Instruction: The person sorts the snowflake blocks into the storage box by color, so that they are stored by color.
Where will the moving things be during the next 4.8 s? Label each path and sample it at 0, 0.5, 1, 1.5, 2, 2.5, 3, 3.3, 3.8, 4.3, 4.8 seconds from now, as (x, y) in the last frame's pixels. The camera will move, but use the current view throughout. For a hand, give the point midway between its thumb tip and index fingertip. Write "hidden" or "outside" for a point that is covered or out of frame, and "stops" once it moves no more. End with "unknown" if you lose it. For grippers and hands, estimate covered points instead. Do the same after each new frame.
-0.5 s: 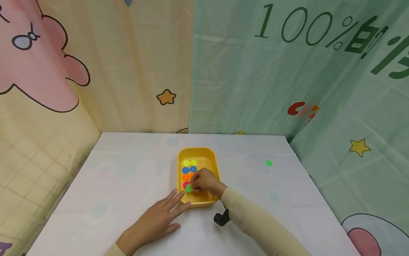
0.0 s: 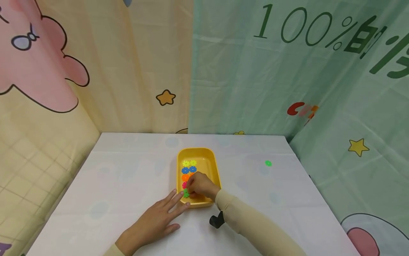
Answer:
green snowflake block: (268, 164) (268, 164) (268, 164) (268, 164) (268, 164) (268, 164) (268, 164) (268, 162) (267, 163) (267, 164) (260, 160)
right hand: (185, 192) (184, 192) (191, 175) (230, 154) (274, 159) (279, 167) (273, 165) (269, 164) (268, 166) (269, 164) (263, 160)

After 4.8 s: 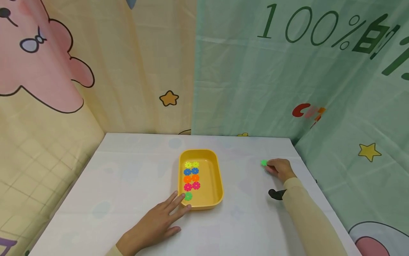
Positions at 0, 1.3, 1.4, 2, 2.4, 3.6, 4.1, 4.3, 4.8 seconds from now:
green snowflake block: (264, 163) (224, 152) (221, 153) (205, 167) (198, 174) (196, 193) stops
right hand: (267, 163) (226, 151) (223, 152) (206, 165) (199, 173) (197, 192) (197, 193) (197, 191) (196, 189)

